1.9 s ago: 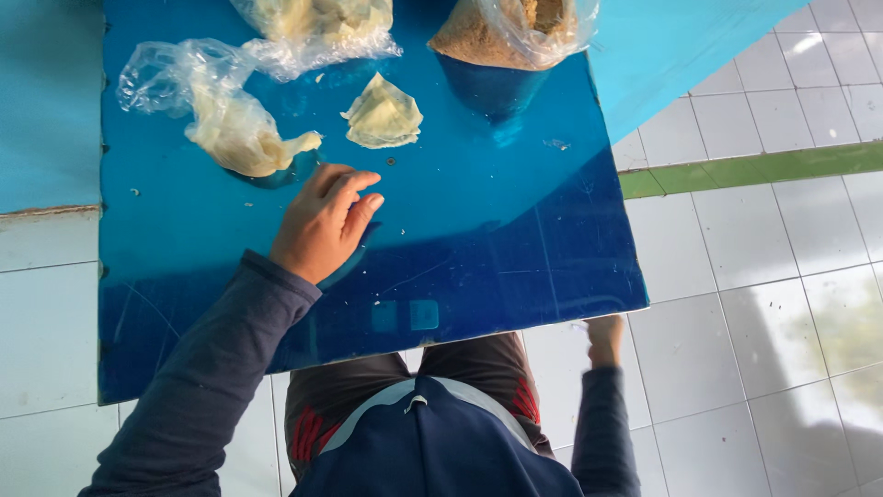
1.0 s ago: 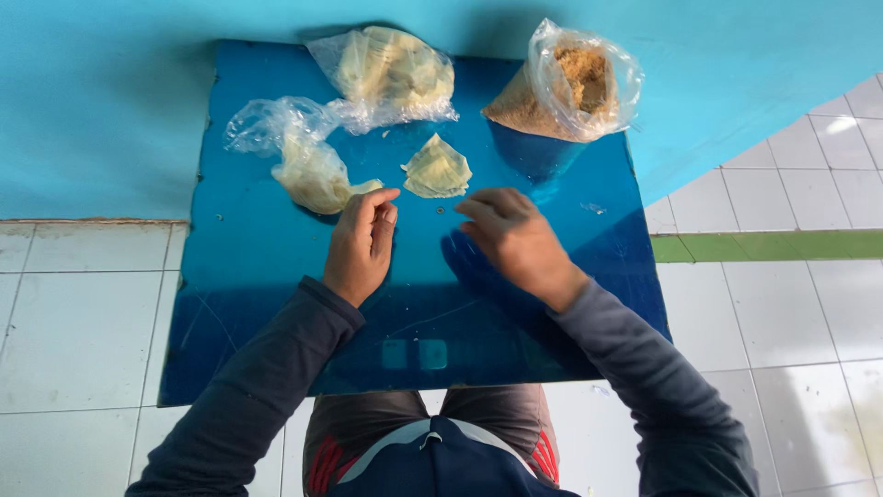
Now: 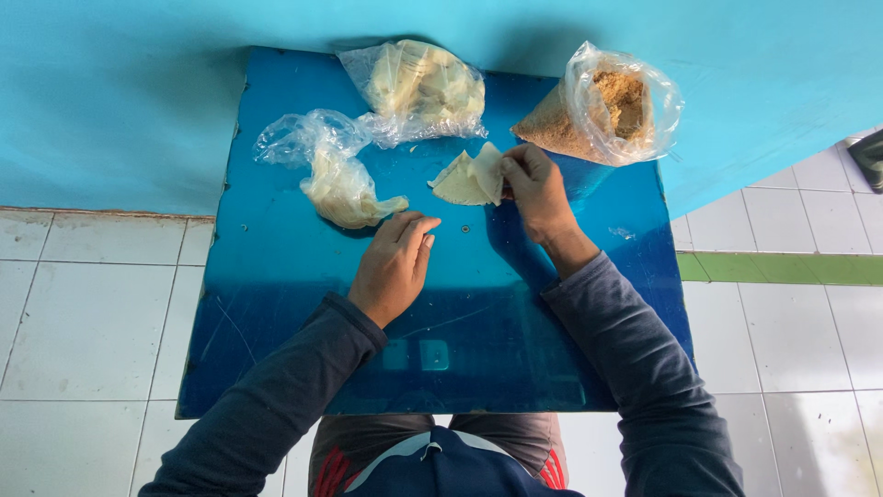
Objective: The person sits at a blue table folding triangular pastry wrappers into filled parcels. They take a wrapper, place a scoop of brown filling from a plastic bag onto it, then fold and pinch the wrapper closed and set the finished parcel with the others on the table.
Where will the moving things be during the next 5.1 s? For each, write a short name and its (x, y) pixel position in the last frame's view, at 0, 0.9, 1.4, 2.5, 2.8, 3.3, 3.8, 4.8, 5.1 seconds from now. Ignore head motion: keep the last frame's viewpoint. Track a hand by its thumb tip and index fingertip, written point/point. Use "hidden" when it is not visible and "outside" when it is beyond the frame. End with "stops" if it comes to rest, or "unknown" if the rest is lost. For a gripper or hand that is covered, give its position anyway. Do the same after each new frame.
triangular pastry wrapper: (486, 171) (462, 268) stops
clear plastic spoon: hidden hidden hidden (660, 121) (521, 225) (472, 269) (473, 266) (651, 124) hidden
left hand: (432, 238)/(435, 220) (448, 274)/(441, 241) (438, 266)/(437, 243) (440, 272)/(436, 250) (435, 269)/(430, 248) (433, 271)/(428, 253) (433, 270)/(427, 254) (436, 267)/(431, 253) (437, 263)/(434, 252)
right hand: (497, 150)/(493, 151) (498, 270)/(490, 257) (648, 142)/(659, 129) (697, 141)/(681, 139) (565, 227)/(552, 229) (499, 273)/(494, 266) (500, 267)/(493, 259) (687, 127)/(682, 121) (582, 216)/(590, 187)

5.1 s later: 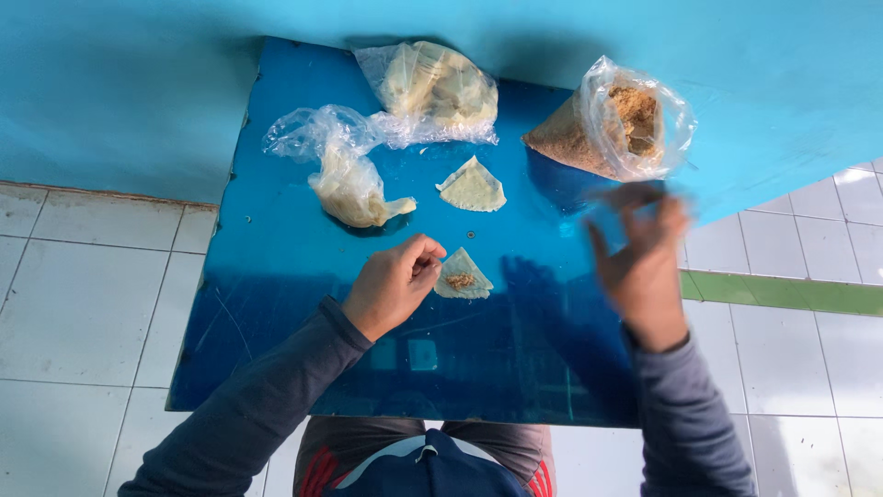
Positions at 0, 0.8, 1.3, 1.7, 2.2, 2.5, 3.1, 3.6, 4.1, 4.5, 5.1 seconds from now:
left hand: (441, 267)/(438, 256) (451, 282)/(455, 262) (456, 283)/(452, 266) (455, 284)/(453, 269) (458, 287)/(455, 274) (459, 288)/(456, 273) (462, 294)/(465, 275) (459, 294)/(462, 277) (457, 298)/(460, 283) stops
right hand: (589, 229)/(600, 201) (491, 288)/(489, 278) (486, 285)/(486, 275) (478, 292)/(478, 268) (478, 291)/(476, 266) (478, 287)/(477, 274) (468, 293)/(474, 277) (482, 294)/(477, 278) (475, 291)/(474, 278) (481, 288)/(475, 277) (472, 303)/(467, 282)

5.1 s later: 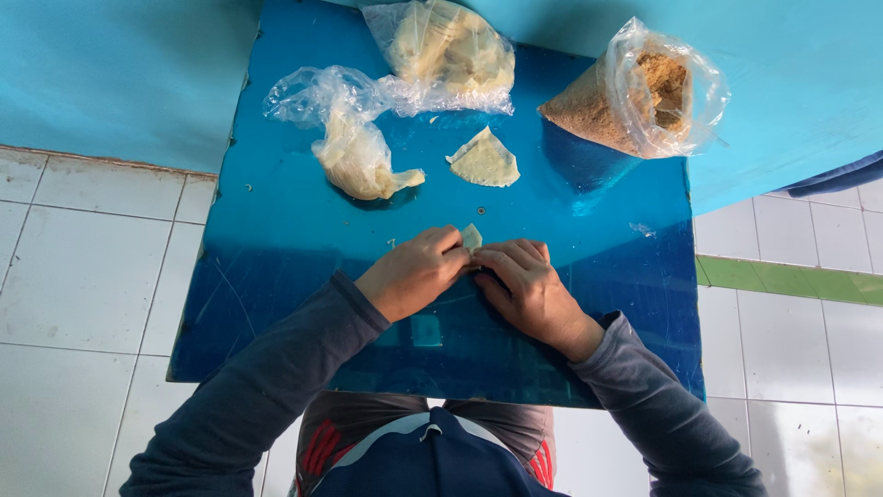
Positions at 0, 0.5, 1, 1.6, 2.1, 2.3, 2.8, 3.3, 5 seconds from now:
triangular pastry wrapper: (472, 243) (468, 242) (468, 242) (466, 241) (466, 237) (464, 237) (465, 234) (461, 226) hidden
left hand: (464, 272)/(462, 261) (462, 267)/(464, 250) (464, 250)/(459, 241) (462, 255)/(453, 248) (463, 241)/(452, 232) (461, 237)/(452, 235) (464, 242)/(454, 238) (449, 232)/(446, 227) (468, 237)/(472, 214)
right hand: (480, 281)/(476, 260) (477, 264)/(474, 250) (471, 254)/(471, 244) (472, 253)/(470, 244) (469, 248)/(472, 239) (472, 245)/(474, 233) (473, 243)/(473, 233) (472, 247)/(466, 215) (644, 371)/(650, 362)

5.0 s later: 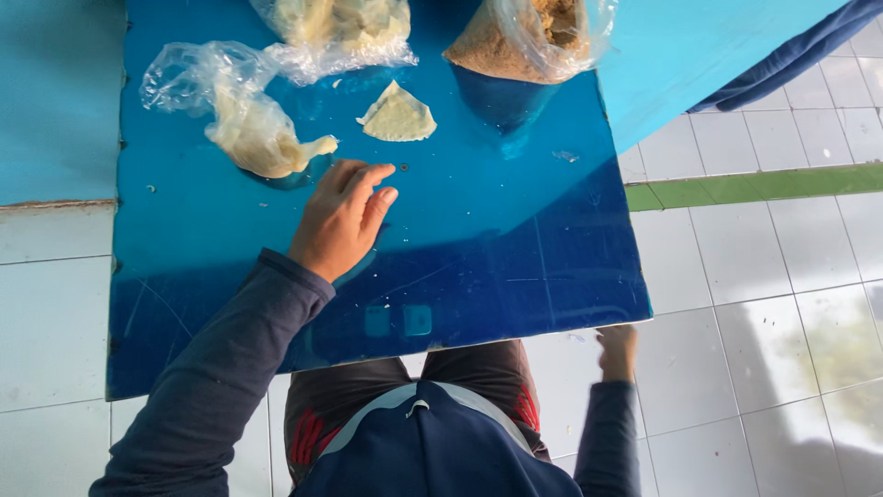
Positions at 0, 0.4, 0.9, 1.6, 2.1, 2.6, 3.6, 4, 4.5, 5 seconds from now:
triangular pastry wrapper: (397, 115) (397, 115) (397, 115) (409, 99) (410, 177) (398, 189) (378, 181) (371, 183) (392, 179) (378, 192)
left hand: (392, 194)/(390, 170) (360, 175)/(360, 156) (363, 182)/(355, 165) (374, 188)/(370, 171) (383, 194)/(381, 157) (373, 187)/(370, 177) (369, 187)/(379, 184) (364, 181)/(374, 193) (361, 187)/(361, 198) (361, 189)/(351, 189)
right hand: (601, 293)/(605, 284) (636, 265)/(638, 256) (475, 187)/(471, 162) (414, 97)/(413, 95) (435, 158)/(426, 154) (424, 152)/(401, 157) (394, 192)/(389, 169) (394, 202)/(388, 180) (420, 168)/(412, 154) (382, 230)/(388, 165)

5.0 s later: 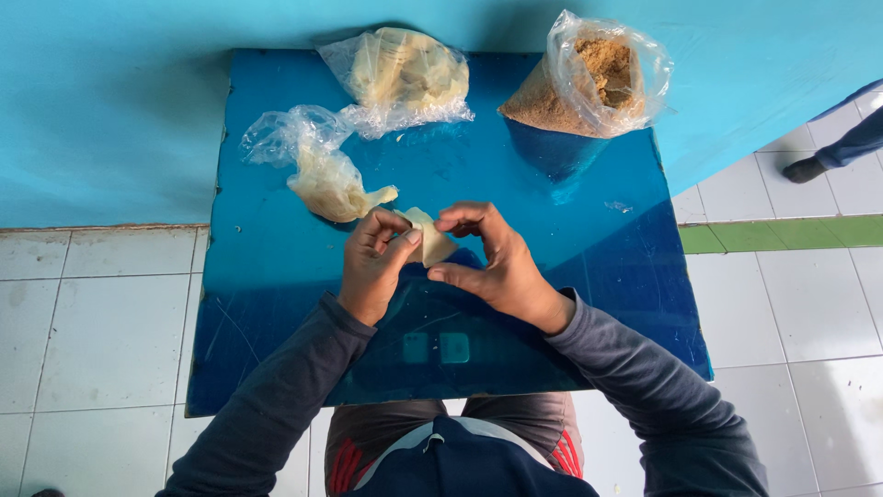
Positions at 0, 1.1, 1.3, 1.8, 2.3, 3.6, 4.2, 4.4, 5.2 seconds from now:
triangular pastry wrapper: (433, 240) (483, 199) (506, 161) (470, 215) (477, 218) stops
torn pastry wrapper: (413, 232) (404, 249) (410, 247) (411, 248) (429, 285) (462, 173) (448, 178) (441, 180) (423, 186)
left hand: (416, 235)/(407, 234) (389, 225)/(395, 218) (400, 224)/(404, 215) (399, 225)/(404, 202) (437, 247)/(434, 212) (441, 187)/(447, 179) (451, 180)/(439, 179) (448, 182)/(434, 181) (385, 223)/(381, 180)
right hand: (435, 276)/(444, 217) (503, 174)/(495, 172) (499, 177)/(500, 167) (459, 222)/(455, 210) (447, 264)/(437, 234) (481, 191)/(480, 185) (482, 157)/(464, 150) (469, 150)/(451, 144) (431, 192)/(405, 183)

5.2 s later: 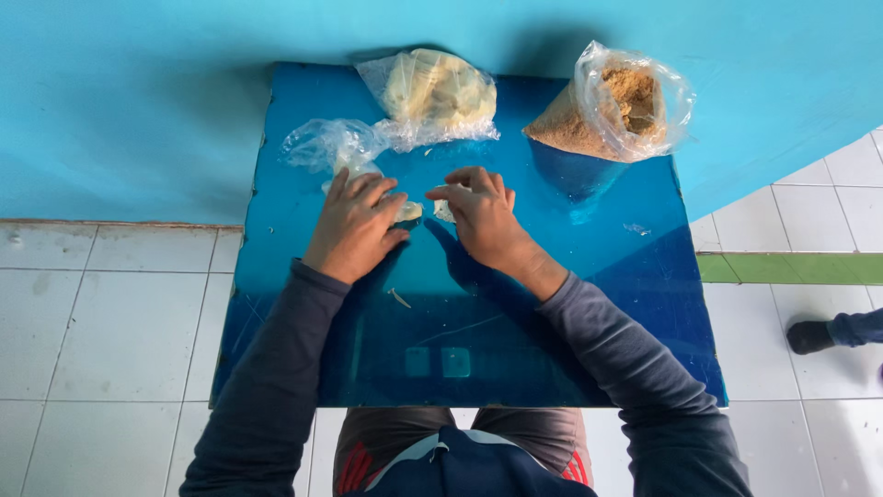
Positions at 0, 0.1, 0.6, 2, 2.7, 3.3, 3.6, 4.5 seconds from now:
plastic piping bag of pale paste: (352, 173) (352, 174) (355, 174) (361, 176) (364, 177) (364, 186) stops
left hand: (411, 232)/(410, 191) (421, 225)/(414, 192) (421, 194)/(412, 191) (426, 192)/(422, 185) (427, 189)/(424, 186) (474, 250)/(465, 214) (488, 268)/(468, 215) (492, 270)/(475, 214)
right hand: (455, 205)/(431, 195) (452, 216)/(430, 202) (451, 223)/(428, 199) (458, 227)/(434, 200) (452, 230)/(427, 209) (508, 183)/(480, 168) (490, 195)/(469, 175) (505, 186)/(480, 165)

